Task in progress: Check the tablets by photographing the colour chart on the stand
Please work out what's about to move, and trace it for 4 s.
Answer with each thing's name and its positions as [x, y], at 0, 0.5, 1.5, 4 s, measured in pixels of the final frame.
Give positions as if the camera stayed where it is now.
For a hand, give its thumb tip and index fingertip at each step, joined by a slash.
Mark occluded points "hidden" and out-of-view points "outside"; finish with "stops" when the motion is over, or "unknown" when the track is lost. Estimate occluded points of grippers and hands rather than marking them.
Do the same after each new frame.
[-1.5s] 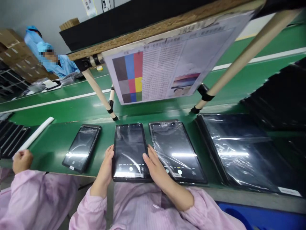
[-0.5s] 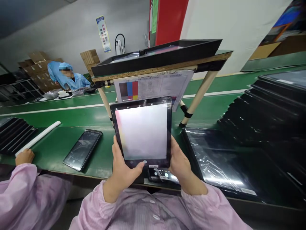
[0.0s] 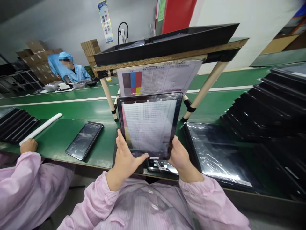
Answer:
black tablet in clear film: [149, 127] [147, 126] [132, 132] [146, 168]
black tablet in clear film: [160, 167] [160, 167] [160, 167] [148, 128]
left hand: [147, 152]/[118, 129] [146, 154]/[117, 130] [113, 139]/[114, 134] [144, 151]/[119, 131]
right hand: [173, 134]/[158, 130] [171, 134]/[156, 130] [156, 127]/[154, 111] [177, 129]/[158, 129]

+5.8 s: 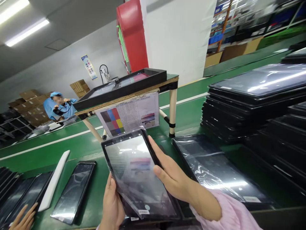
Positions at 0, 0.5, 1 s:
black tablet in clear film: [140, 176] [162, 179] [156, 176]
left hand: [113, 176]/[113, 166] [142, 177]/[140, 172] [124, 201]/[128, 191]
right hand: [153, 164]/[151, 136] [169, 152]/[164, 148] [158, 179]/[154, 175]

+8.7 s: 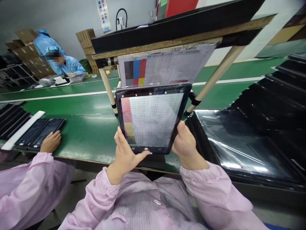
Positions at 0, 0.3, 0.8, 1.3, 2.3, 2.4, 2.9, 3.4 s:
black tablet in clear film: [151, 119] [151, 119] [150, 115] [150, 120] [145, 130] [145, 130] [143, 136] [146, 142]
left hand: [149, 150]/[119, 128] [150, 150]/[119, 127] [148, 149]/[118, 126] [127, 142]/[117, 123] [126, 138]/[123, 130] [126, 138]/[123, 130] [122, 138]/[120, 133] unknown
right hand: [179, 119]/[163, 118] [178, 119]/[162, 117] [178, 119]/[161, 116] [180, 121]/[163, 115] [144, 131]/[172, 105] [146, 130]/[173, 106] [155, 136]/[163, 117] [157, 133]/[157, 127]

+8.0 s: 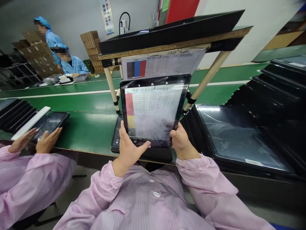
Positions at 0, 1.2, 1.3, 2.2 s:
black tablet in clear film: [153, 112] [148, 114] stops
left hand: [147, 141]/[121, 121] [134, 138]/[122, 124] [135, 138]/[122, 124] [124, 130]/[121, 122]
right hand: [169, 131]/[162, 121] [175, 121]/[156, 123] [172, 120]/[155, 120] unknown

